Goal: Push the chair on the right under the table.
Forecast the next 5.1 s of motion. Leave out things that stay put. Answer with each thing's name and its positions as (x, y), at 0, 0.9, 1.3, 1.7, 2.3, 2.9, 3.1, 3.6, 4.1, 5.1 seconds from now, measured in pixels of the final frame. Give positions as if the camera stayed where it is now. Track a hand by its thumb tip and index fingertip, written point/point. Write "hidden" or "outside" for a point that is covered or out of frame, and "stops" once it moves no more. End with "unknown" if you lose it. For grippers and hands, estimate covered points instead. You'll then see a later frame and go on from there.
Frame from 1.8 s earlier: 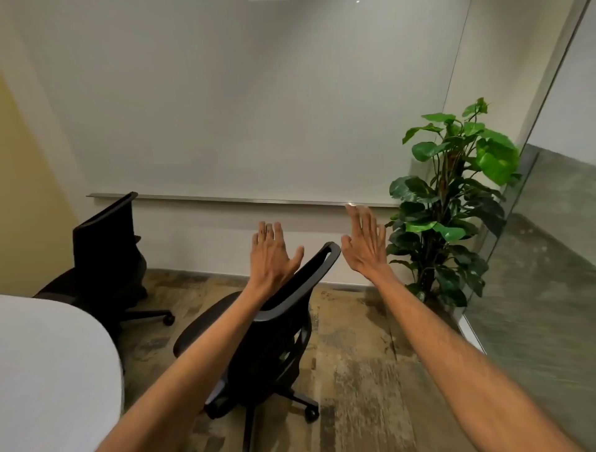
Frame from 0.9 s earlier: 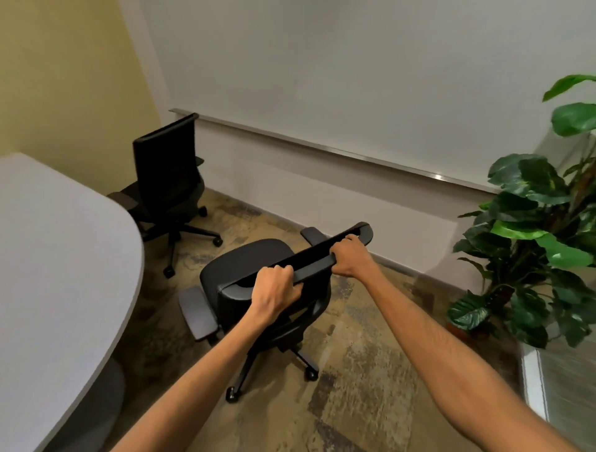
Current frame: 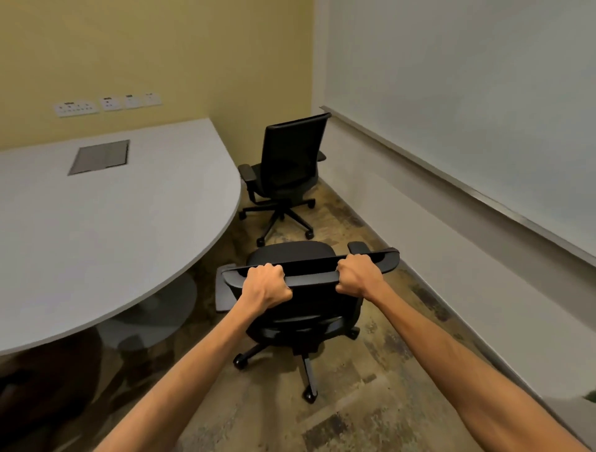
black mesh office chair: (303, 308) (287, 257) (289, 246) (289, 235) (274, 223) (263, 218) (255, 218) (245, 216) (246, 218) (243, 203)
left hand: (281, 290)/(272, 289) (278, 237)/(274, 237) (289, 218)/(287, 219) (292, 206)/(291, 208) (278, 191)/(277, 192) (269, 185)/(267, 188) (262, 182)/(262, 183) (247, 176)/(246, 177) (253, 175)/(252, 179) (300, 94)/(283, 90)
right hand: (342, 283)/(350, 279) (314, 215)/(317, 212) (312, 196)/(314, 194) (309, 183)/(314, 180) (291, 169)/(294, 166) (280, 164)/(284, 161) (272, 162)/(276, 157) (257, 157)/(260, 152) (263, 158)/(266, 153) (319, 87)/(320, 82)

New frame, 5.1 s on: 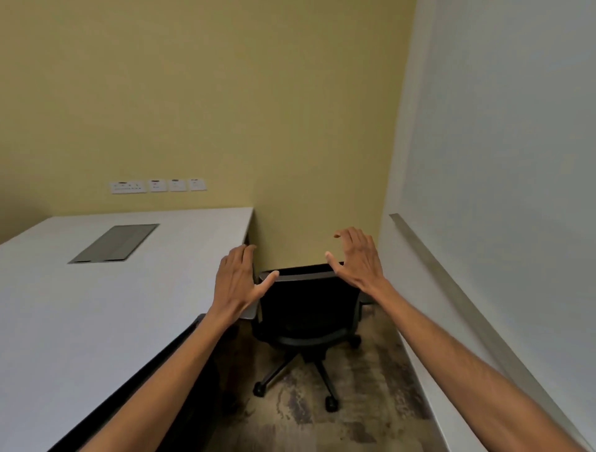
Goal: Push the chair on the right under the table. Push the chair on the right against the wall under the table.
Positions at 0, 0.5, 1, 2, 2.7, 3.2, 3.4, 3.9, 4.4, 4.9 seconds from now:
black mesh office chair: (307, 306) (307, 306) (317, 307) (307, 286) (299, 279) (275, 263) (271, 261) (264, 251) (256, 249) (260, 241)
left hand: (274, 270)/(252, 252) (306, 282)/(291, 267) (313, 290)/(299, 272) (299, 262)/(295, 264) (302, 255)/(298, 259) (281, 237)/(277, 240) (277, 234)/(274, 237) (272, 222)/(270, 225) (264, 220)/(262, 223) (271, 207)/(255, 212)
right hand: (328, 253)/(338, 240) (352, 273)/(359, 258) (346, 281)/(350, 273) (333, 248)/(333, 248) (324, 236)/(323, 236) (294, 220)/(294, 220) (288, 216)/(288, 217) (276, 206)/(276, 207) (267, 206)/(269, 205) (267, 200)/(260, 202)

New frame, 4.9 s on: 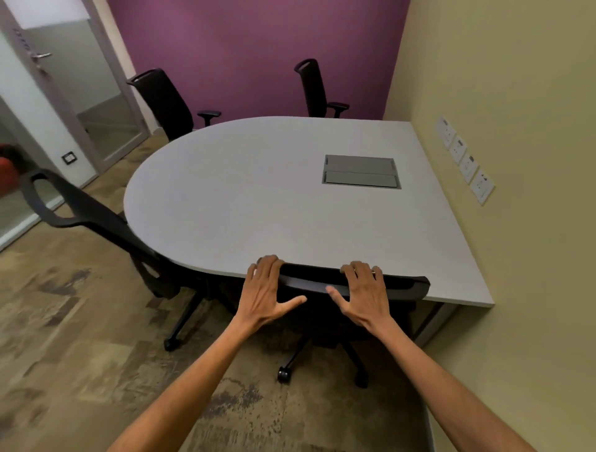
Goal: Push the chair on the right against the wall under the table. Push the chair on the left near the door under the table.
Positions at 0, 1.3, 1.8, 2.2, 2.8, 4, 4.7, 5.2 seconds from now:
left hand: (304, 296)/(281, 265) outside outside outside outside outside outside (39, 62)/(36, 55)
right hand: (330, 286)/(345, 275) outside outside outside outside outside (7, 69)/(16, 61) (64, 59)/(73, 54)

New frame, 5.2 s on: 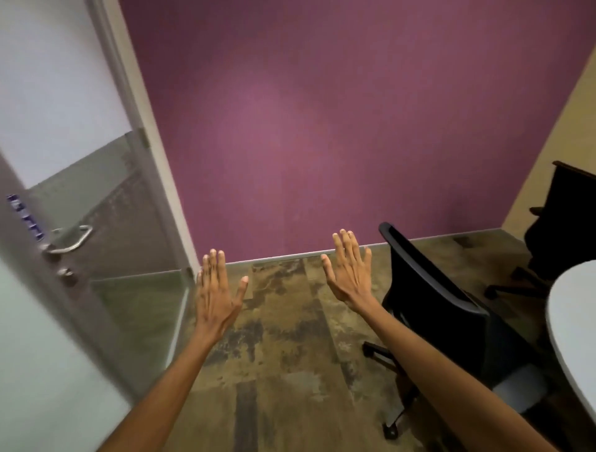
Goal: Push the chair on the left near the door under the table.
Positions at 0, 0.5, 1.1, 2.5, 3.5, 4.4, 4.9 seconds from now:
black mesh office chair: (442, 322) (442, 322) (423, 315) (464, 311) (495, 323) (511, 322) (518, 335)
left hand: (243, 278)/(219, 253) (315, 226)/(309, 206) (396, 260)/(397, 252) (450, 222)/(448, 222) (491, 223)/(501, 232) (521, 222)/(525, 227) (536, 223)/(537, 225)
right hand: (326, 256)/(339, 235) (382, 229)/(401, 222) (442, 275)/(442, 286) (461, 247)/(451, 255) (499, 241)/(485, 247) (516, 232)/(501, 235) (527, 232)/(512, 236)

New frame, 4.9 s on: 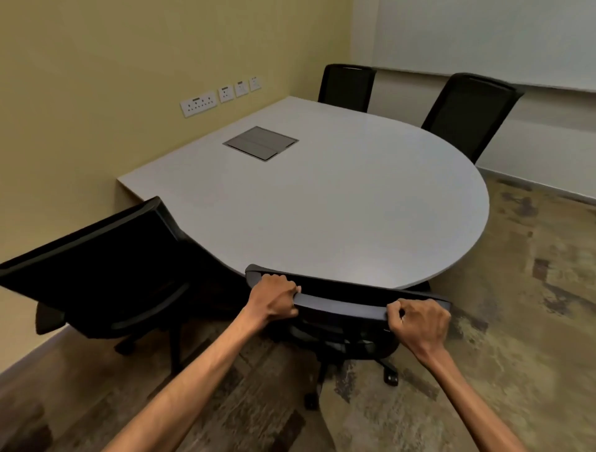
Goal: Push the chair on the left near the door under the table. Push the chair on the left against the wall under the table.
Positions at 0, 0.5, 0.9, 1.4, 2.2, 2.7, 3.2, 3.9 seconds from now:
black mesh office chair: (343, 326) (349, 318) (345, 311) (347, 308) (339, 295) stops
black mesh office chair: (102, 275) (102, 275) (102, 275) (102, 275) (102, 275) (102, 275) (123, 278) (128, 275)
left hand: (294, 299)/(287, 298) (305, 293)/(301, 291) (318, 297)/(315, 296) (305, 306)/(280, 283) outside outside (34, 272)/(22, 259) (23, 269)/(17, 271)
right hand: (400, 299)/(404, 322) (410, 289)/(418, 310) (422, 290)/(439, 313) (413, 275)/(413, 283) (179, 259)/(184, 249) (91, 251)/(97, 236) (98, 245)/(99, 230) (105, 238)/(113, 238)

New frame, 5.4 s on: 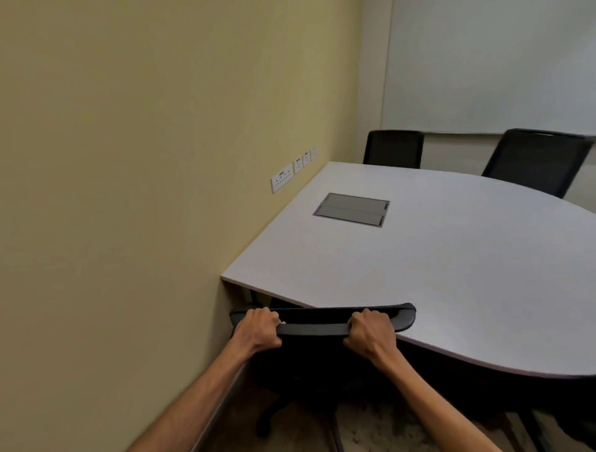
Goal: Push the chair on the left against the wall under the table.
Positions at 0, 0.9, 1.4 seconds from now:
black mesh office chair: (317, 354) (285, 311) (288, 311)
left hand: (278, 331)/(269, 330) (254, 274)/(247, 274) (261, 283)/(251, 266)
right hand: (348, 334)/(355, 328) (299, 298)/(301, 295) (289, 286)/(304, 295)

